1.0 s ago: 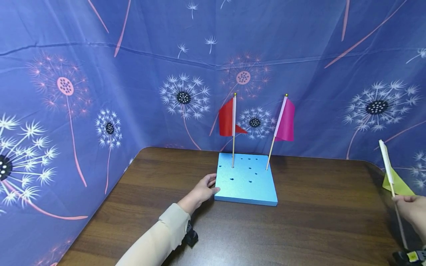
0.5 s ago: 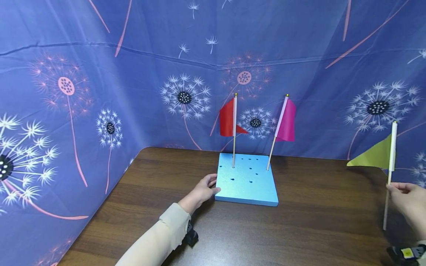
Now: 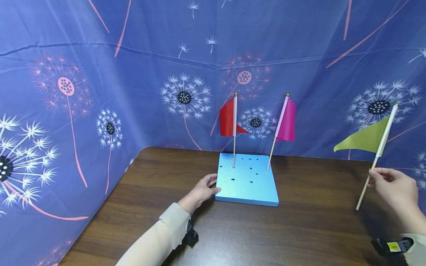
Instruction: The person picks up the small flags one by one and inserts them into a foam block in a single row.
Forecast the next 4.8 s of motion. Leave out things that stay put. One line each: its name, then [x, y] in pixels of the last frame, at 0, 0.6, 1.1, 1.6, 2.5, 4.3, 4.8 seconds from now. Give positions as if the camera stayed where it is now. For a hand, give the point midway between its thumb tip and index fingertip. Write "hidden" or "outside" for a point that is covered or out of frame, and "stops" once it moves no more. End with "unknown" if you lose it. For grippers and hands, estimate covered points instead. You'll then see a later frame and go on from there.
small yellow-green flag: [379, 148] [357, 131] [350, 128] [334, 125] [310, 119] [269, 119] [265, 121]
right hand: [380, 173] [357, 156] [349, 154] [330, 150] [306, 143] [268, 141] [265, 143]

